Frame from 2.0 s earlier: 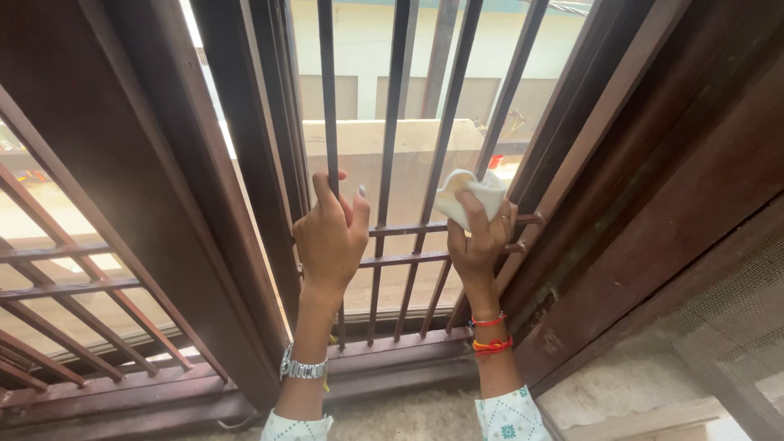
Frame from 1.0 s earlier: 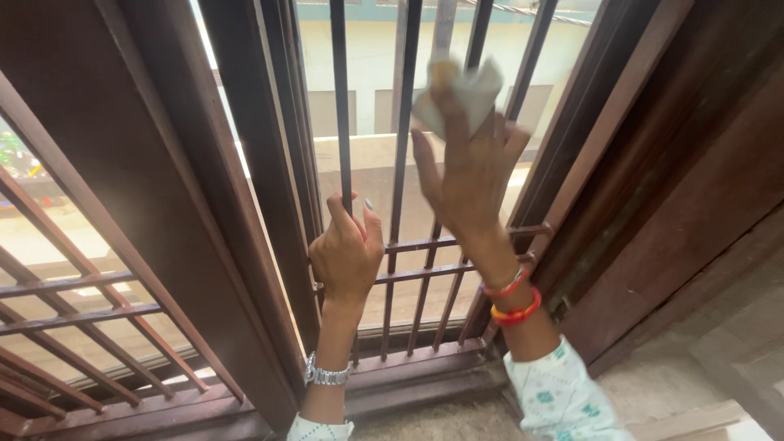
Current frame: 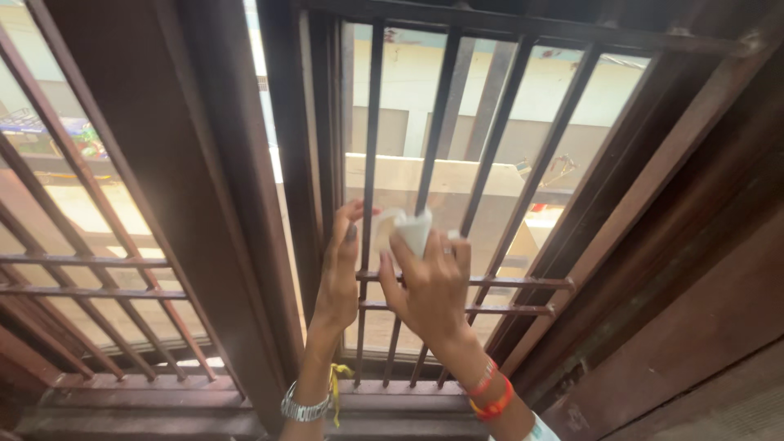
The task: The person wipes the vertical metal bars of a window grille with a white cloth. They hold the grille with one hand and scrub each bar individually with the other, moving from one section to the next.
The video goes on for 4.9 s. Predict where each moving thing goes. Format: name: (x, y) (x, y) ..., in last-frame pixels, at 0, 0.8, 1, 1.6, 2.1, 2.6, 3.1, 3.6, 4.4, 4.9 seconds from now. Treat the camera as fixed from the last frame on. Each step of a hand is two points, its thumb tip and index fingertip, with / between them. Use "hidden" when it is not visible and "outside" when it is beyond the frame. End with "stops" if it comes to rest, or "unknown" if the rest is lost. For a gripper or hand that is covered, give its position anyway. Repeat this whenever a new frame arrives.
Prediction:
white cloth: (405, 232) (349, 222) (393, 230) (402, 203) (409, 257) (417, 269) (351, 193) (374, 149) (364, 218) (406, 138)
left hand: (350, 231)/(369, 206) (331, 240)/(347, 210) (351, 232)/(376, 228) (366, 236)/(359, 225) (372, 244)/(358, 218) (405, 296)/(383, 280) (343, 199)/(312, 192) (383, 149)/(332, 124) (397, 229)/(320, 207) (414, 156)/(441, 123)
right hand: (382, 254)/(391, 229) (341, 257)/(338, 222) (380, 254)/(382, 218) (375, 220)/(387, 192) (387, 273)/(402, 248) (389, 285)/(415, 268) (448, 274)/(460, 250) (433, 244)/(431, 236) (431, 244)/(430, 239) (434, 244)/(435, 232)

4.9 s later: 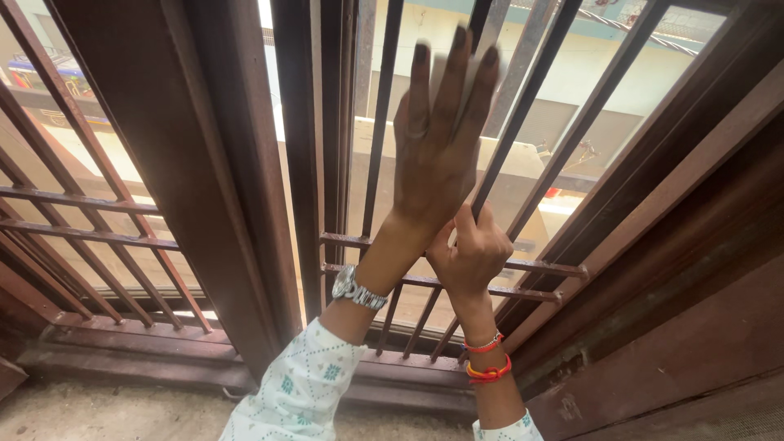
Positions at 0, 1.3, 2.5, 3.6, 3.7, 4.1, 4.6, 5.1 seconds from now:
white cloth: (441, 92) (519, 117) (571, 214) (600, 88) (595, 82) (600, 89) (593, 90) (585, 95)
left hand: (446, 115)/(484, 76) (520, 138)/(566, 104) (520, 247)/(523, 178) (491, 291)/(463, 251) (501, 318)/(473, 277) (505, 330)/(475, 288) (517, 321)/(479, 278) (486, 232)/(443, 194)
right hand: (455, 215)/(458, 202) (433, 235)/(458, 227) (566, 222)/(602, 185) (557, 123)/(605, 75) (544, 121)/(588, 77) (552, 130)/(586, 91) (548, 130)/(585, 90) (551, 135)/(575, 96)

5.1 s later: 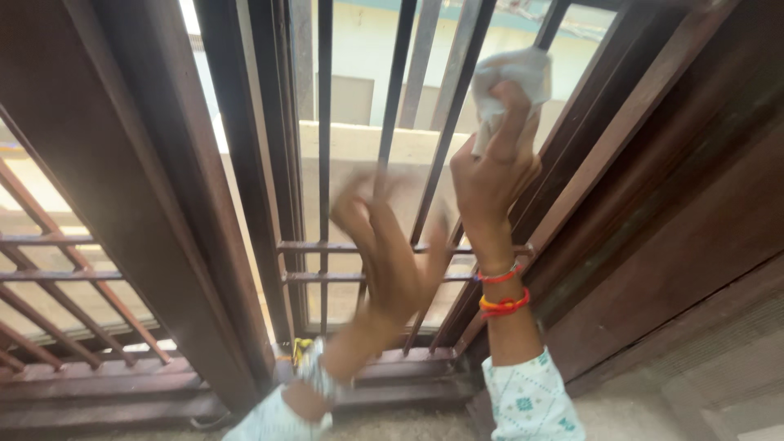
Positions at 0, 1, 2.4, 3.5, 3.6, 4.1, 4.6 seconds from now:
white cloth: (511, 86) (500, 222) (461, 235) (408, 122) (391, 93) (363, 245) (328, 158)
left hand: (436, 223)/(392, 192) (394, 161)/(400, 148) (391, 171)/(396, 159) (372, 169)/(374, 145) (362, 176)/(368, 150) (318, 228)/(318, 211) (287, 233)/(288, 215)
right hand: (486, 125)/(502, 88) (492, 237)/(523, 174) (447, 229)/(478, 223) (378, 140)/(422, 104) (365, 96)/(412, 66) (341, 226)/(379, 220) (314, 177)/(339, 181)

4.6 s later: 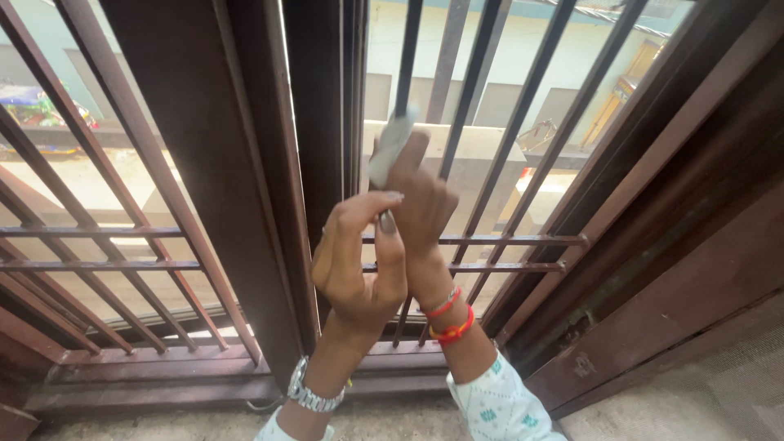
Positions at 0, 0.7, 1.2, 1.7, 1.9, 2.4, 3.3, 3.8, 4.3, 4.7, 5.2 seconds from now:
white cloth: (391, 147) (463, 186) (519, 217) (479, 209) (506, 241) (535, 182) (599, 150) (563, 221) (581, 216) (549, 226) (495, 232)
left hand: (381, 211)/(384, 194) (478, 81)/(454, 17) (456, 120)/(466, 119) (456, 124)/(463, 137) (455, 124)/(462, 141) (456, 125)/(465, 142) (456, 131)/(463, 151) (455, 132)/(464, 149) (455, 132)/(464, 148) (454, 134)/(462, 148) (456, 133)/(459, 154)
right hand: (378, 165)/(400, 170) (426, 195)/(441, 196) (502, 202)/(528, 185) (466, 185)/(500, 176) (489, 216)/(515, 209) (522, 164)/(568, 149) (569, 153)/(637, 139) (545, 242)/(584, 204) (570, 242)/(593, 209) (550, 267)/(555, 218) (499, 256)/(490, 213)

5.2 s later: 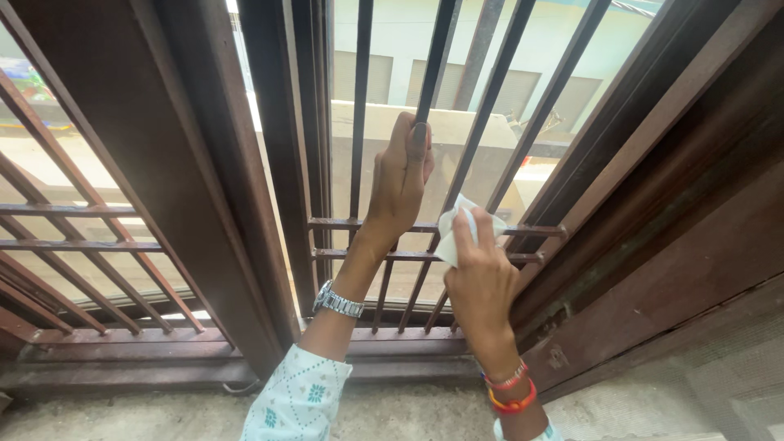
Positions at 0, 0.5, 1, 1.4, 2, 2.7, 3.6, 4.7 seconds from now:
white cloth: (466, 230) (412, 237) (354, 266) (318, 223) (422, 257) (477, 65) (382, 54) (334, 142)
left hand: (418, 125)/(426, 147) (420, 131)/(425, 156) (419, 166)/(421, 163) (418, 160)/(420, 156) (416, 160)/(415, 158) (409, 170)/(406, 160) (376, 199)/(364, 185) (308, 188)/(336, 149)
right hand: (469, 255)/(460, 211) (418, 271)/(407, 219) (373, 280)/(356, 241) (345, 270)/(337, 247) (436, 273)/(419, 241) (478, 118)/(474, 32) (400, 81)/(387, 4) (297, 176)/(330, 112)

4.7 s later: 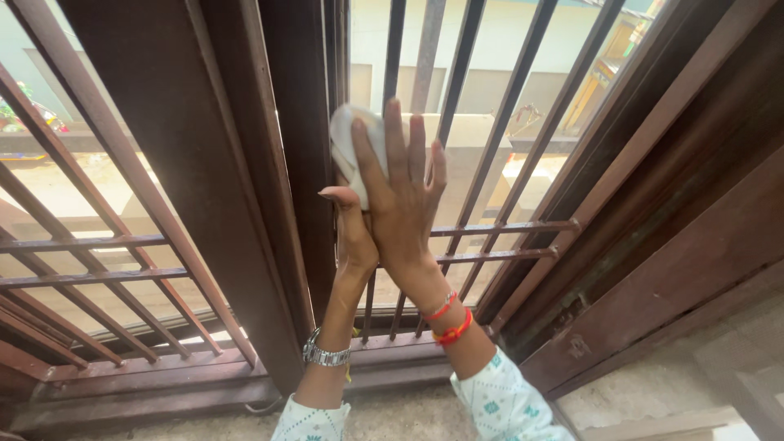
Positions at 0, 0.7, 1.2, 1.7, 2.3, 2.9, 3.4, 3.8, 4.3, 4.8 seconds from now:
white cloth: (361, 147) (465, 41) (428, 233) (508, 96) (610, 70) (526, 218) (590, 103) (537, 194) (559, 217) (531, 228)
left hand: (335, 194)/(351, 154) (344, 175)/(388, 161) (378, 163)/(387, 200) (379, 168)/(384, 186) (381, 165)/(385, 185) (384, 168)/(386, 182) (384, 166)/(385, 182) (383, 172)/(378, 176) (386, 168)/(385, 181) (388, 167)/(387, 183)
right hand: (327, 182)/(357, 119) (441, 75)/(457, 26) (449, 252)/(420, 211) (505, 115)/(510, 81) (598, 99)/(596, 53) (546, 228)/(528, 198) (566, 134)/(572, 88) (521, 212)/(525, 186) (557, 242)/(559, 198) (529, 258)/(524, 206)

